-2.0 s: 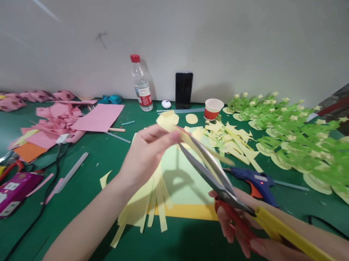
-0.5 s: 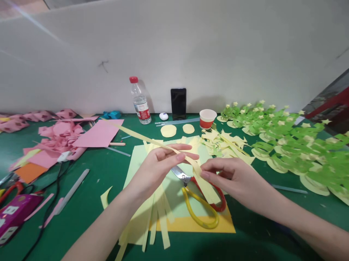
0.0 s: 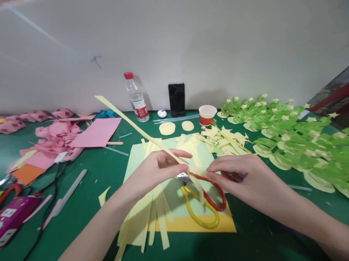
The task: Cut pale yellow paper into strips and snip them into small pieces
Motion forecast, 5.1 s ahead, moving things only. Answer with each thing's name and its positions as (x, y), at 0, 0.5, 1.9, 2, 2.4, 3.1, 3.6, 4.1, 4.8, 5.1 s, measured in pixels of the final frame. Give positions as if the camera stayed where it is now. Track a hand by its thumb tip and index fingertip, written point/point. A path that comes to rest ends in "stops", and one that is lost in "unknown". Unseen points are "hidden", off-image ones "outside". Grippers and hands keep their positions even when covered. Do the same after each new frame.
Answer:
narrow split pale yellow paper strip: (173, 157) (187, 154) (202, 186) (203, 186) (204, 189) (205, 190) (205, 180) (205, 184) (201, 183) (201, 177)
left hand: (192, 165)/(192, 164) (204, 183)/(191, 176) (207, 196)/(212, 213) (206, 191)/(204, 215) (205, 200)/(193, 219) (210, 196)/(202, 223) (209, 194)/(192, 218) (209, 194)/(198, 216) (212, 194)/(202, 219) (206, 184)/(195, 208)
right hand: (208, 174)/(208, 190) (195, 181)/(203, 191) (196, 182)/(207, 205) (195, 184)/(210, 206) (198, 193)/(212, 212) (202, 186)/(211, 207) (203, 192)/(210, 214) (203, 192)/(210, 219) (202, 190)/(217, 209) (199, 188)/(210, 205)

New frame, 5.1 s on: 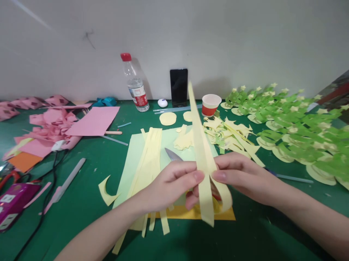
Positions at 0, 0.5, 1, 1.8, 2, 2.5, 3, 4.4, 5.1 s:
narrow split pale yellow paper strip: (207, 167) (207, 173) (210, 173) (211, 185) (211, 189) (206, 200) (212, 206) (205, 211) (216, 168)
left hand: (213, 174)/(199, 198) (212, 170)/(204, 192) (220, 184)/(203, 204) (217, 173)/(207, 191) (219, 177)/(204, 194) (223, 185)/(212, 204) (218, 178)/(197, 206) (206, 171)/(195, 197) (222, 185)/(224, 195)
right hand: (205, 178)/(214, 195) (206, 173)/(217, 192) (207, 176)/(218, 190) (207, 172)/(218, 190) (205, 179)/(218, 192) (210, 177)/(221, 194) (209, 173)/(225, 193) (207, 182)/(224, 188) (225, 147)/(231, 150)

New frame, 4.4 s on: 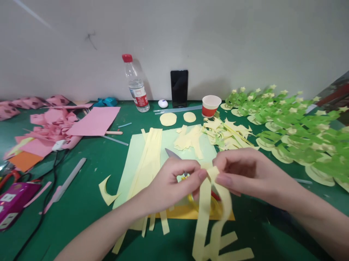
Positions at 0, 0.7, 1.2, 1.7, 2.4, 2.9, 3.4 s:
narrow split pale yellow paper strip: (204, 210) (216, 168) (168, 175) (148, 177) (153, 182) hidden hidden
wide pale yellow paper strip: hidden hidden hidden hidden (157, 159) (157, 158) (166, 140)
left hand: (206, 171)/(195, 196) (221, 184)/(223, 195) (185, 224)/(189, 251) (112, 227)/(110, 239) (149, 177)/(153, 168) (148, 176)/(149, 166) (146, 176)/(148, 165)
right hand: (206, 182)/(223, 188) (224, 147)/(230, 150) (168, 105)/(173, 110) (141, 125)/(145, 124) (149, 139)/(153, 139) (154, 137)/(157, 136) (175, 113)/(175, 117)

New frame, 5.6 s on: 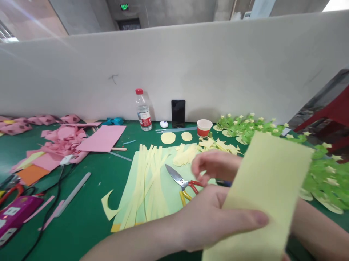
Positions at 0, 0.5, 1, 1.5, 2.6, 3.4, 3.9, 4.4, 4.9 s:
wide pale yellow paper strip: hidden (199, 199) (194, 209) (188, 200) (190, 196) (186, 195) (183, 196) (180, 214) (180, 212)

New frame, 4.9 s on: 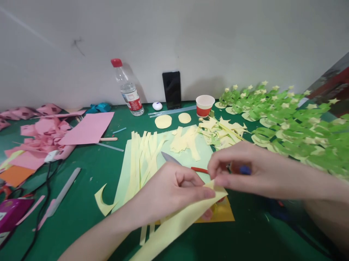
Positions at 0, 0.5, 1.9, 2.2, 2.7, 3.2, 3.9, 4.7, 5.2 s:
wide pale yellow paper strip: (177, 223) (191, 198) (174, 219) (180, 203) (172, 203) (188, 211) (196, 202) (201, 199) (204, 205)
left hand: (221, 195)/(211, 212) (210, 192)/(209, 211) (209, 195)/(201, 220) (203, 194)/(193, 212) (202, 186)/(203, 200) (214, 207)/(208, 223) (205, 199)/(194, 221) (205, 187)/(190, 204) (202, 190)/(193, 211)
right hand: (213, 174)/(225, 189) (237, 160)/(258, 175) (222, 186)/(228, 192) (247, 168)/(259, 173) (211, 177)/(215, 190) (225, 185)/(253, 215) (235, 162)/(230, 167) (212, 181)/(238, 187) (211, 189)/(230, 193)

